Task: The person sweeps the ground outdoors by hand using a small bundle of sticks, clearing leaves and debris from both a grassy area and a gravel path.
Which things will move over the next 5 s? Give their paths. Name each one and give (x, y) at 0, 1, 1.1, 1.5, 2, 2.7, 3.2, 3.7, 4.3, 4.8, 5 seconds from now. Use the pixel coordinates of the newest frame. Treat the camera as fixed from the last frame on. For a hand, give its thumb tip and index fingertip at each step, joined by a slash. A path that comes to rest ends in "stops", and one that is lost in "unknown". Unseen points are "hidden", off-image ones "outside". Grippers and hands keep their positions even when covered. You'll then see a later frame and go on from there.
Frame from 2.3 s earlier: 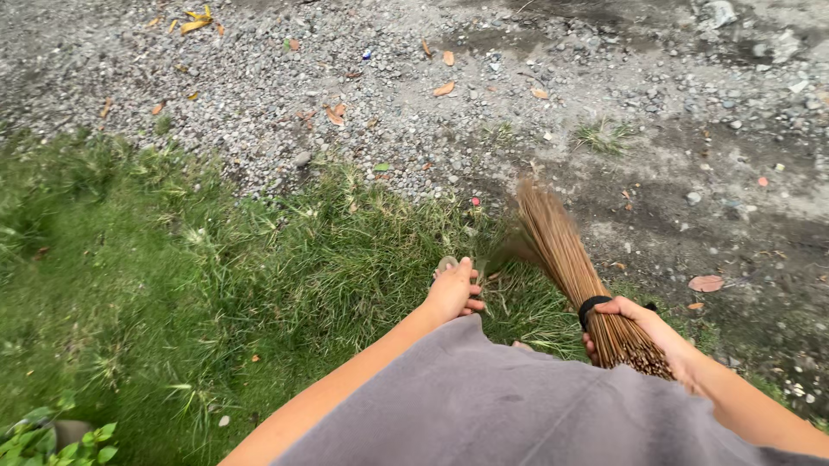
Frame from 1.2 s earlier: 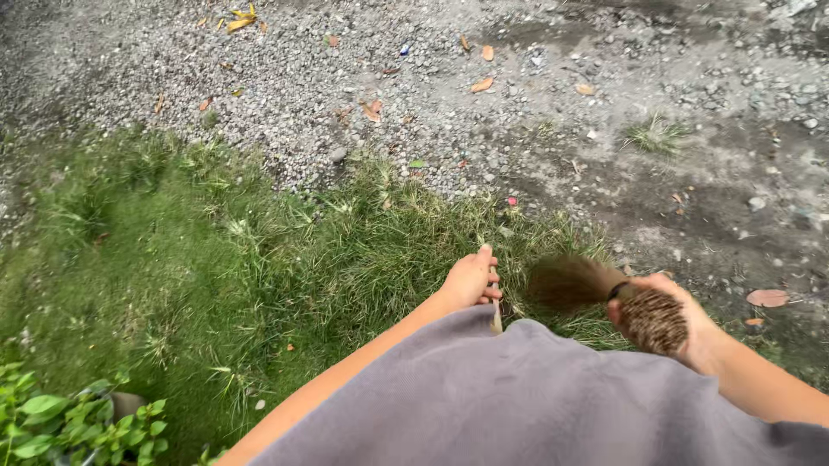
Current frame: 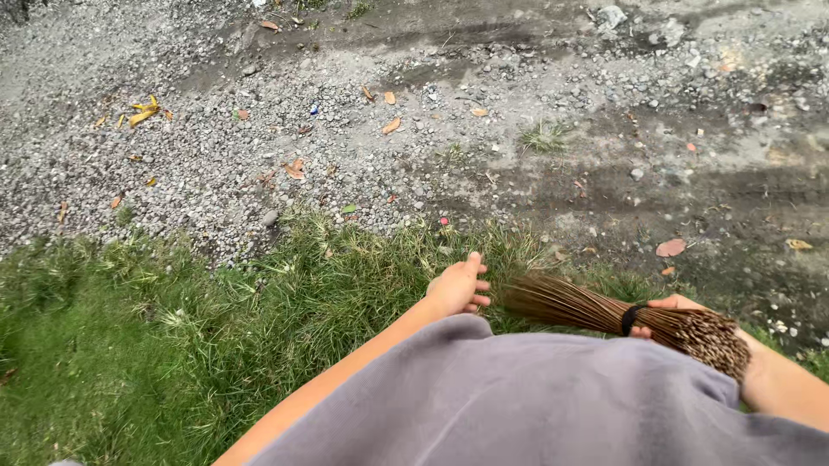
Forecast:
bundled stick broom with black band: (622, 318) (595, 457) outside outside outside outside outside outside outside outside outside
left hand: (474, 256)/(483, 271) (469, 411)/(486, 412) (477, 431)/(496, 437) (509, 449)/(522, 461) (653, 422)/(648, 424) (756, 422)/(737, 427) (691, 394)/(665, 407) (713, 367)/(698, 383) (803, 343)/(781, 361) (789, 318)/(757, 334) (728, 275)/(706, 294)
right hand: (637, 294)/(619, 309) (586, 423)/(566, 435) (551, 462)/outside outside outside outside outside outside outside outside outside

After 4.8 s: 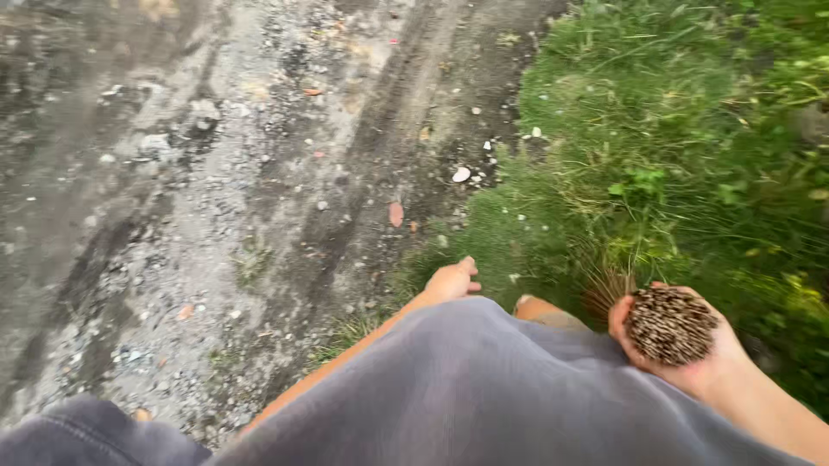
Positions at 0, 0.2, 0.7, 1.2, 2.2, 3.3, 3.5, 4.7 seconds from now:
bundled stick broom with black band: (652, 316) (521, 239) (590, 314) (507, 205) outside outside outside outside
left hand: (470, 260)/(476, 272) (426, 274)/(436, 284) (462, 255)/(468, 268) (428, 254)/(436, 265) (737, 174)/(726, 196) outside/(808, 175) (811, 151)/(791, 180) (665, 259)/(668, 284)
right hand: (665, 289)/(647, 297) (523, 213)/(511, 219) (609, 291)/(579, 300) (522, 179)/(515, 192) outside outside outside outside

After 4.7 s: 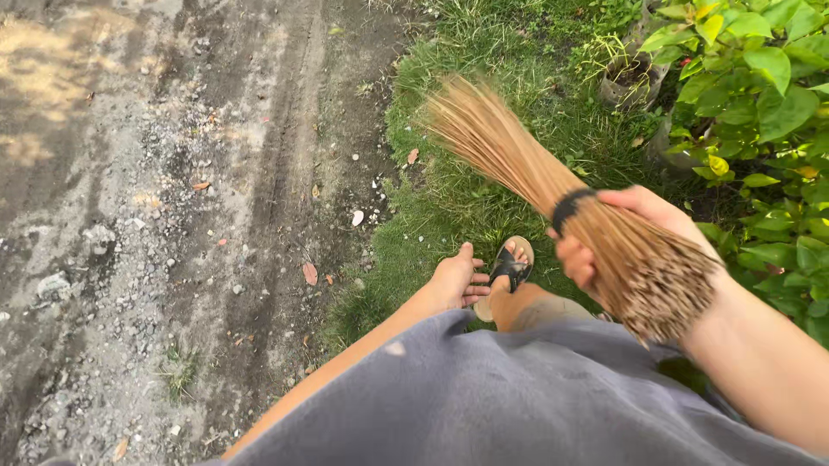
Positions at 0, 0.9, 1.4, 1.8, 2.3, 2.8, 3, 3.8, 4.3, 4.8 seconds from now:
bundled stick broom with black band: (570, 210) (660, 125) (579, 25) (719, 85) (675, 36) (504, 25) (539, 28) outside (421, 9) (440, 5)
left hand: (466, 245)/(484, 263) (498, 163)/(513, 183) (503, 145)/(517, 163) (510, 102)/(523, 123) (499, 93)/(513, 114) (458, 117)/(473, 135) (457, 117)/(473, 135) (387, 90)/(401, 109) (371, 89)/(383, 104) (379, 97)/(389, 112)
right hand: (607, 196)/(560, 230) (684, 107)/(650, 135) (619, 6)/(584, 52) (725, 65)/(696, 89) (731, 16)/(673, 72) (513, 7)/(501, 42) (573, 3)/(555, 45) outside/(434, 16) outside/(429, 27) outside/(435, 2)

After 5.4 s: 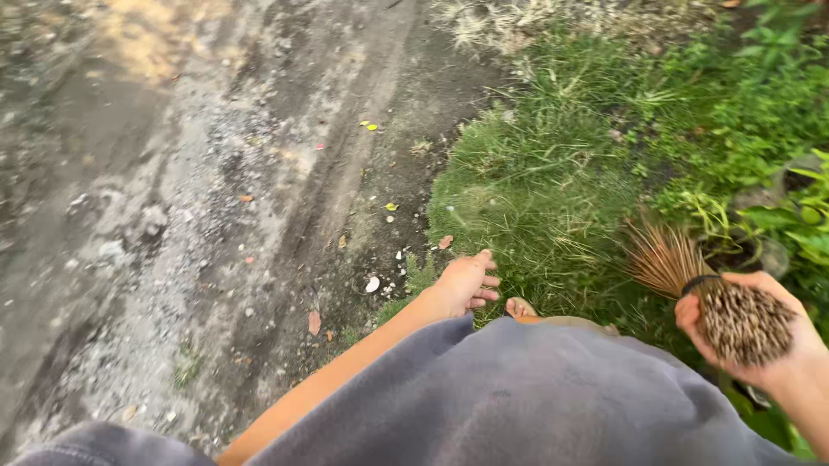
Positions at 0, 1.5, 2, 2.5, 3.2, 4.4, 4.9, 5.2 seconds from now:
bundled stick broom with black band: (710, 298) (467, 248) (403, 257) (444, 239) (425, 229) (438, 170) (378, 221) (366, 275)
left hand: (485, 253)/(496, 267) (394, 290)/(413, 290) (336, 302)/(354, 301) (330, 309)/(350, 309) (349, 311)/(367, 313) (406, 255)/(419, 250) (408, 310)/(419, 302) (398, 376)/(409, 366)
right hand: (738, 276)/(705, 291) (448, 217)/(447, 235) (399, 238)/(414, 258) (430, 213)/(431, 242) (421, 211)/(405, 227) (424, 154)/(436, 165) (356, 218)/(367, 231) (351, 263)/(349, 279)

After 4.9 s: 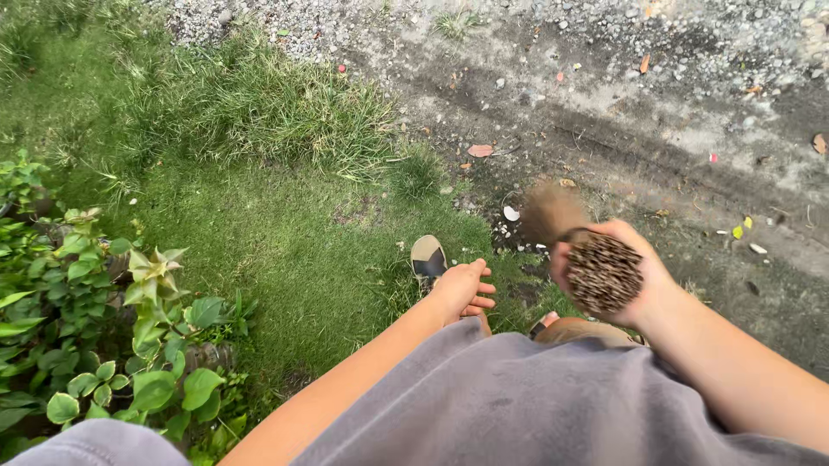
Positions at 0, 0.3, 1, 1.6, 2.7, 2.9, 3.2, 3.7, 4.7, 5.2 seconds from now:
bundled stick broom with black band: (586, 252) (527, 221) (479, 215) (407, 228) (395, 146) (489, 102) (436, 49) (447, 52) outside outside
left hand: (479, 263)/(488, 273) (420, 241)/(429, 250) (434, 269)/(453, 276) (355, 256)/(382, 266) (324, 183)/(346, 198) (348, 153)/(370, 167) (366, 112)/(388, 129) (353, 100)/(375, 117) (260, 62)/(285, 78) (235, 39)/(260, 54)
right hand: (594, 227)/(575, 238) (544, 206)/(525, 203) (492, 196)/(475, 198) (404, 207)/(392, 220) (399, 125)/(396, 128) (493, 85)/(477, 84) (433, 31)/(423, 44) (440, 43)/(431, 52) outside outside

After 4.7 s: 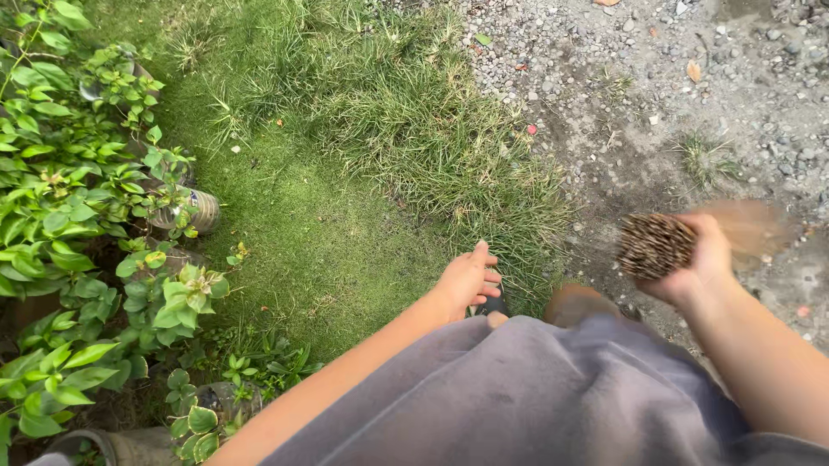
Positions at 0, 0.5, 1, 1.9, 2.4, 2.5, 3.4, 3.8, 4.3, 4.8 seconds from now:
bundled stick broom with black band: (689, 239) (580, 146) (561, 38) outside outside outside outside outside outside outside
left hand: (482, 244)/(497, 262) (455, 169)/(471, 188) (521, 53)/(537, 77) (407, 5)/(432, 26) outside/(365, 14) outside/(357, 13) outside/(354, 11) outside (211, 13)/(241, 18) (180, 49)/(211, 62)
right hand: (681, 220)/(657, 214) (610, 125)/(594, 124) (562, 13)/(552, 29) outside outside outside outside outside outside outside

